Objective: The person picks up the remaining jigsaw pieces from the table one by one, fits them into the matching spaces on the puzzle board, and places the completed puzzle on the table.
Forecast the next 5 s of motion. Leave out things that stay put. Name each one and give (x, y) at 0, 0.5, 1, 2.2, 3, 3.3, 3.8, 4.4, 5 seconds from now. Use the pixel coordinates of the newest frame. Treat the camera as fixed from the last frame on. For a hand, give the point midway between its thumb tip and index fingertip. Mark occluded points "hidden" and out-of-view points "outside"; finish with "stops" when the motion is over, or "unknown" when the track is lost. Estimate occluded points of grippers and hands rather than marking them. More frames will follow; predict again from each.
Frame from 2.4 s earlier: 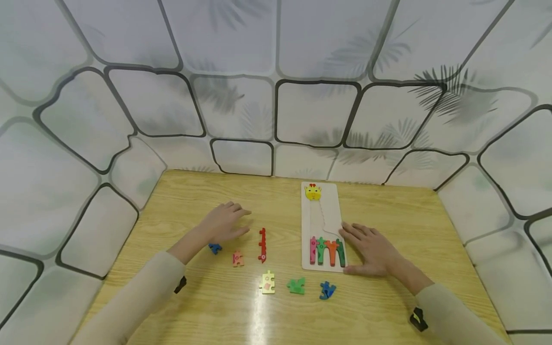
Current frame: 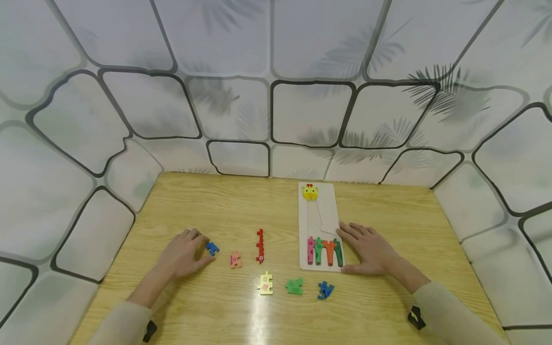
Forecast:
small blue jigsaw piece: (212, 248) (212, 247) (212, 246) (206, 251) (217, 245) (217, 246) (218, 246) (218, 246) (222, 242)
left hand: (211, 249) (211, 248) (212, 246) (207, 250) (215, 246) (216, 246) (220, 247) (222, 247) (225, 244)

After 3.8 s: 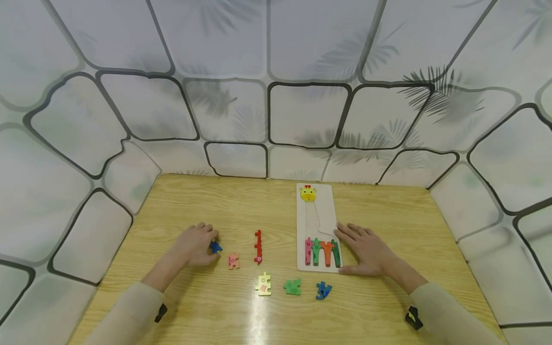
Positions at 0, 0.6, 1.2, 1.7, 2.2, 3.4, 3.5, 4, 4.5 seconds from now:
small blue jigsaw piece: (216, 247) (216, 247) (219, 243) (222, 243) (230, 237) (263, 227) (266, 226) (280, 222) (296, 219)
left hand: (219, 248) (220, 248) (223, 246) (224, 245) (234, 238) (267, 228) (269, 227) (284, 223) (300, 220)

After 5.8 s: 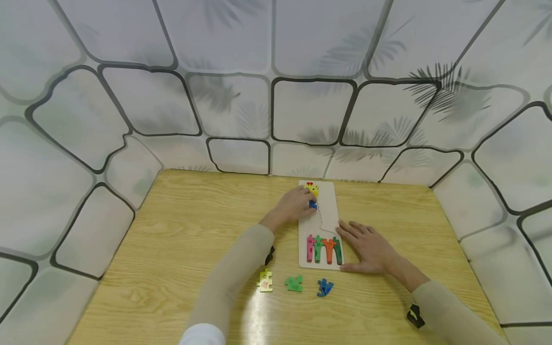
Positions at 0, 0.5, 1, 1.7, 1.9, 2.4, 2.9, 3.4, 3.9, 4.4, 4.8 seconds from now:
left hand: (316, 206) (315, 203) (315, 203) (314, 203) (314, 203) (313, 203) (308, 201) (302, 203) (300, 208) (298, 217) (292, 221)

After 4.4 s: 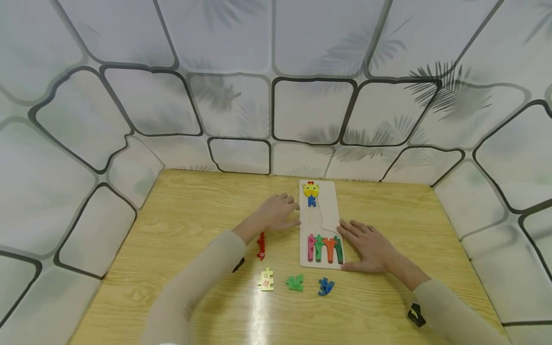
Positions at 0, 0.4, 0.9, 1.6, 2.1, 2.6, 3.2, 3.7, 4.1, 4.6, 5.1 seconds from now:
left hand: (299, 216) (293, 221) (279, 222) (259, 227) (246, 232) (239, 241) (236, 251) stops

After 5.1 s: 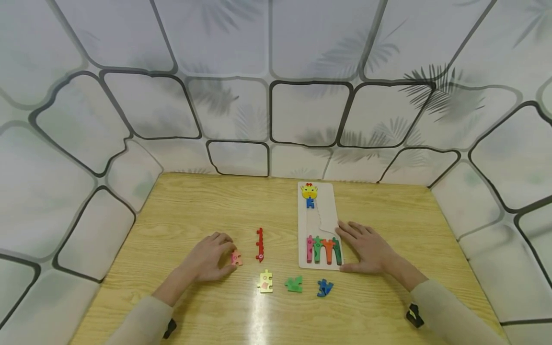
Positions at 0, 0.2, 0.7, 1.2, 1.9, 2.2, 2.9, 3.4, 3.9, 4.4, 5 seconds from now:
small pink jigsaw piece: (236, 259) (239, 258) (246, 253) (256, 247) (272, 240) (276, 238) (286, 231) (294, 230) (299, 227) (305, 225) (308, 222)
left hand: (237, 257) (239, 257) (246, 252) (256, 245) (272, 238) (276, 236) (286, 231) (293, 229) (300, 226) (306, 224) (308, 221)

